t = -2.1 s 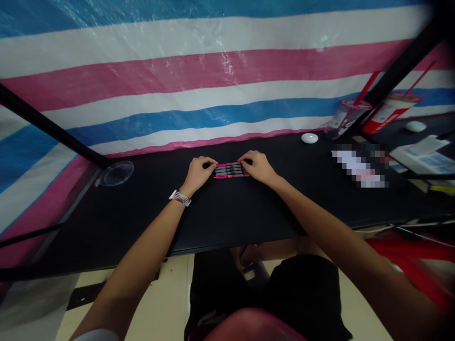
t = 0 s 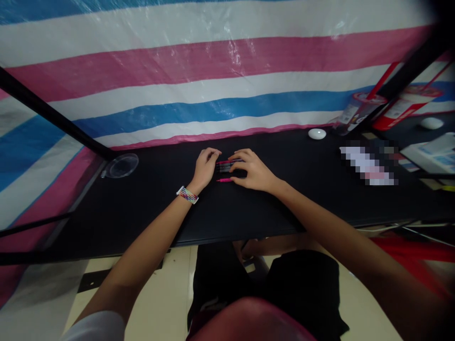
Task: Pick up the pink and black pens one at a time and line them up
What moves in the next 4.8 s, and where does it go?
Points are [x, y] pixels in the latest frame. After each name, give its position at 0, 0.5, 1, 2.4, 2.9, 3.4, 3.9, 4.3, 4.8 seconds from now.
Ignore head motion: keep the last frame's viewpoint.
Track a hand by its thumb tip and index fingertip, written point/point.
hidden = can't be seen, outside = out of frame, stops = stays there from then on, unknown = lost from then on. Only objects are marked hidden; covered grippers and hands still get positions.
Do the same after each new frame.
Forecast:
pink pen: [232, 180] [237, 165] [235, 157] [232, 151] [234, 150] stops
left hand: [217, 152]/[221, 156] [231, 156]/[234, 159] [233, 158]/[230, 147] [227, 153]/[222, 148] [224, 152]/[221, 149] [221, 149]/[221, 151] [221, 150]/[220, 151] [224, 153]/[220, 151] [219, 148]/[218, 150]
right hand: [232, 179]/[230, 177] [235, 166]/[234, 166] [237, 160]/[235, 160] [247, 149]/[246, 147] [248, 148]/[247, 146] [248, 148]/[247, 145] [248, 148]/[247, 146] [250, 148]/[248, 145] [252, 146]/[252, 144]

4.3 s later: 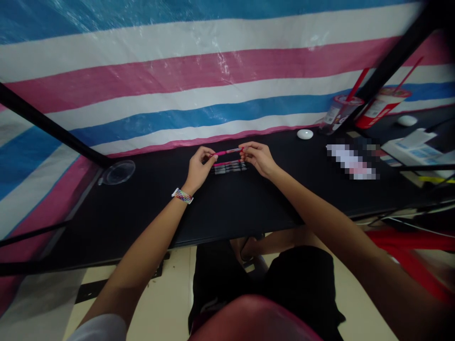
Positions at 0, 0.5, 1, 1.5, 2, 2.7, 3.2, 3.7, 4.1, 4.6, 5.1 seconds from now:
left hand: [218, 155]/[214, 154] [213, 151]/[213, 153] [210, 150]/[209, 147] [208, 150]/[207, 146] [208, 149]/[206, 146] [214, 153]/[213, 150] [216, 153]/[213, 149] [217, 154]/[213, 142] [219, 156]/[214, 145] [215, 150]/[216, 161] [218, 155]/[217, 154]
right hand: [242, 149]/[240, 147] [244, 148]/[244, 146] [248, 145]/[248, 143] [252, 144]/[252, 141] [253, 143]/[253, 140] [245, 149]/[245, 146] [241, 150]/[242, 148] [241, 149]/[242, 148] [239, 152]/[240, 149] stops

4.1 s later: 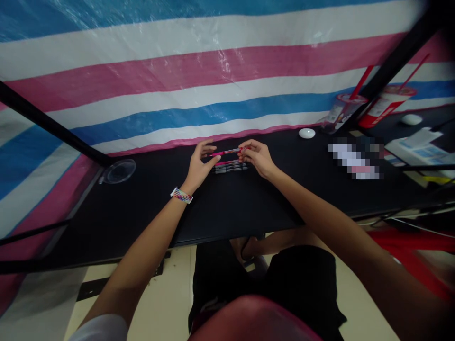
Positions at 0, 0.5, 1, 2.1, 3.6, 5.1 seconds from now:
left hand: [220, 156]/[214, 144] [215, 150]/[217, 161] [219, 155]/[218, 154] [216, 150]/[216, 149] [217, 150]/[216, 148] [215, 161]/[219, 159]
right hand: [240, 151]/[240, 149] [238, 151]/[240, 149] [238, 151]/[240, 149] [247, 143]/[235, 142] [247, 141]/[236, 141] [242, 157]/[236, 159]

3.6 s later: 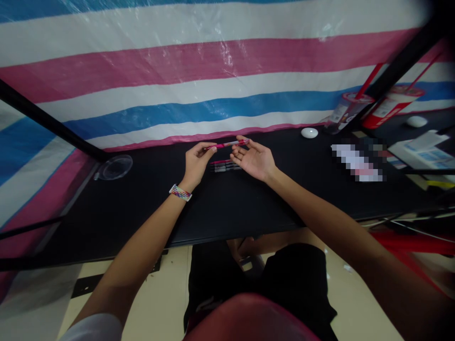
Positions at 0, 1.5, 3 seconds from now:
pink pen: [230, 144] [228, 156] [229, 162]
left hand: [216, 148]/[216, 145] [214, 159]/[218, 157] [210, 150]/[214, 147]
right hand: [248, 139]/[237, 139] [242, 156]/[236, 157] [245, 154]/[236, 148]

